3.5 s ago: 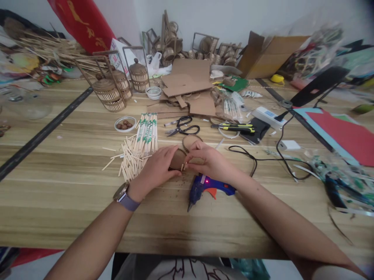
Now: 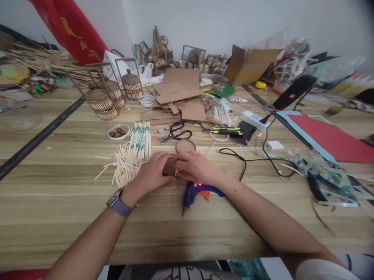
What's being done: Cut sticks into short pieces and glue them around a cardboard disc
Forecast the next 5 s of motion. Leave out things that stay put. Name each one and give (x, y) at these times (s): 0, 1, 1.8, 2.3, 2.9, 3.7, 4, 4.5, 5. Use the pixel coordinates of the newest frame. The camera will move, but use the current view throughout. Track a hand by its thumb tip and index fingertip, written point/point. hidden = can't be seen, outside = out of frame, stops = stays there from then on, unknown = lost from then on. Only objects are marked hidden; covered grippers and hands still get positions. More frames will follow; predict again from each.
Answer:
blue hot glue gun: (198, 187) (198, 187) (211, 168) (208, 165) (209, 170) (208, 175) (207, 176) (205, 177) (205, 180)
left hand: (173, 177)/(176, 158) (175, 177)/(175, 155) (173, 174)/(174, 157) (174, 175)/(174, 157) (178, 181)/(178, 162) (177, 180)/(175, 176) (176, 179)/(175, 177) (177, 179)/(175, 177) (176, 179)/(175, 171)
right hand: (177, 173)/(178, 171) (211, 196)/(209, 186) (216, 181)/(211, 176) (203, 173)/(199, 169) (201, 178)/(204, 176) (200, 183)/(205, 181) (200, 184)/(206, 182) (199, 185)/(204, 182) (197, 186)/(205, 186)

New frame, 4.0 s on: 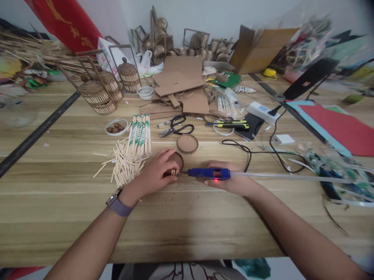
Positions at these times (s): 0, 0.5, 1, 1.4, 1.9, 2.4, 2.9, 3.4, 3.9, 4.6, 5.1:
blue hot glue gun: (210, 173) (209, 174) (208, 178) (206, 179) (205, 179) (205, 179) (205, 180) (213, 169) (207, 177) (203, 175) (193, 186)
short wooden stick: hidden hidden hidden hidden hidden hidden hidden hidden (156, 164) (155, 160) (175, 162)
left hand: (178, 176)/(176, 174) (178, 177)/(176, 174) (177, 176)/(176, 168) (177, 175)/(177, 168) (177, 176)/(177, 168) (177, 176)/(177, 168) (177, 176)/(177, 168) (178, 177)/(178, 168) (154, 158)/(157, 158) (150, 161)/(148, 168) (174, 166)/(173, 168)
right hand: (202, 182)/(209, 180) (202, 183)/(207, 180) (200, 184)/(208, 184) (198, 185)/(208, 185) (198, 185)/(207, 185) (198, 185)/(207, 184) (197, 186)/(206, 184) (201, 174)/(207, 174) (207, 179)/(213, 187) (208, 166)/(211, 171) (189, 172)/(182, 160)

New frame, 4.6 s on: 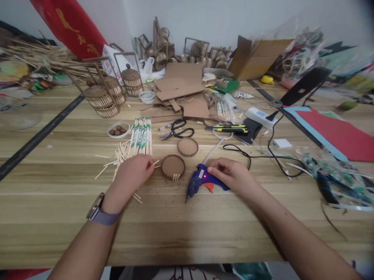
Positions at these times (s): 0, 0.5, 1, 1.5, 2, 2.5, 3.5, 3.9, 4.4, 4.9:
blue hot glue gun: (203, 178) (193, 188) (193, 188) (193, 188) (193, 188) (193, 188) (193, 188) (193, 188) (202, 178) (219, 164)
short wooden stick: (156, 163) (176, 164) (188, 165) (183, 175) (180, 176) (179, 177) (178, 177) hidden hidden hidden
left hand: (151, 164)/(149, 170) (175, 168)/(173, 170) (181, 174)/(175, 157) (176, 183)/(178, 154) (178, 183)/(178, 155) (177, 183)/(178, 156) (180, 183)/(178, 157) (179, 179)/(178, 156) stops
right hand: (208, 169)/(211, 174) (189, 175)/(182, 163) (190, 165)/(190, 168) (186, 176)/(184, 176) (183, 175)/(181, 176) (180, 174)/(183, 175) (179, 175)/(181, 176) (203, 169)/(208, 171) (216, 184)/(216, 182) (214, 175)/(213, 167)

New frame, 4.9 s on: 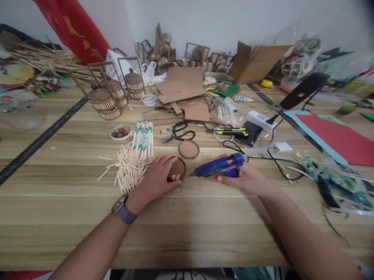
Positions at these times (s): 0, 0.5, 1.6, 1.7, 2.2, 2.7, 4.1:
blue hot glue gun: (221, 166) (211, 177) (207, 181) (207, 181) (206, 181) (206, 181) (216, 165)
left hand: (179, 181)/(178, 159) (179, 181)/(178, 158) (179, 180)/(179, 159) (179, 180)/(179, 159) (179, 180)/(179, 159) (179, 180)/(180, 159) (150, 168)/(150, 173)
right hand: (215, 177)/(215, 170) (204, 186)/(206, 184) (201, 188)/(206, 189) (201, 188)/(205, 188) (201, 188)/(206, 188) (201, 188)/(204, 188) (218, 161)/(227, 169)

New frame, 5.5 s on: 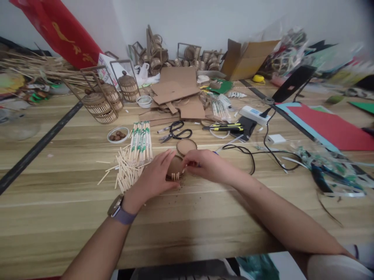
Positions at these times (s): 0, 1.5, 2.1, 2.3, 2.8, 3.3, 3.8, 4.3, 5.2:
blue hot glue gun: (215, 153) (215, 153) (215, 153) (215, 153) (212, 159) (210, 162) (207, 160) (210, 169) (204, 177)
left hand: (178, 185)/(176, 152) (178, 181)/(177, 155) (178, 181)/(178, 156) (178, 181)/(178, 156) (174, 179)/(176, 155) stops
right hand: (189, 167)/(184, 170) (181, 172)/(173, 170) (178, 173)/(174, 172) (177, 172)/(173, 172) (184, 169)/(181, 163) (220, 170)/(226, 166) (217, 165)/(219, 161) (206, 181)/(204, 178) (200, 184)/(199, 182)

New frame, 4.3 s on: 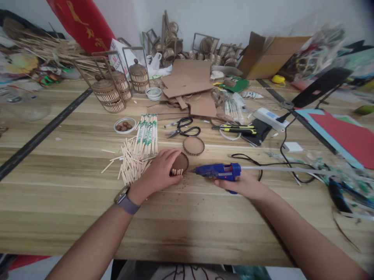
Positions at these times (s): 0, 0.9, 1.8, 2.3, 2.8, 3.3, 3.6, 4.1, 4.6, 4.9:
blue hot glue gun: (220, 172) (211, 180) (210, 180) (210, 180) (224, 159) (216, 159) stops
short wooden stick: hidden hidden hidden hidden hidden hidden (154, 158) (170, 152) (184, 162) (192, 165)
left hand: (179, 175)/(183, 152) (180, 175)/(184, 153) (179, 174)/(183, 153) (179, 174)/(183, 154) (182, 182)/(184, 148) (150, 156)/(151, 161) (151, 157)/(151, 163) (168, 152)/(169, 152) (183, 167)/(184, 155) (187, 175)/(180, 142)
right hand: (213, 183)/(210, 179) (205, 186)/(204, 183) (204, 184)/(205, 183) (204, 184)/(205, 184) (217, 161)/(218, 169) (221, 160)/(223, 165) (221, 161)/(224, 167) (214, 156)/(212, 157) (184, 166)/(183, 167) (195, 165)/(194, 164)

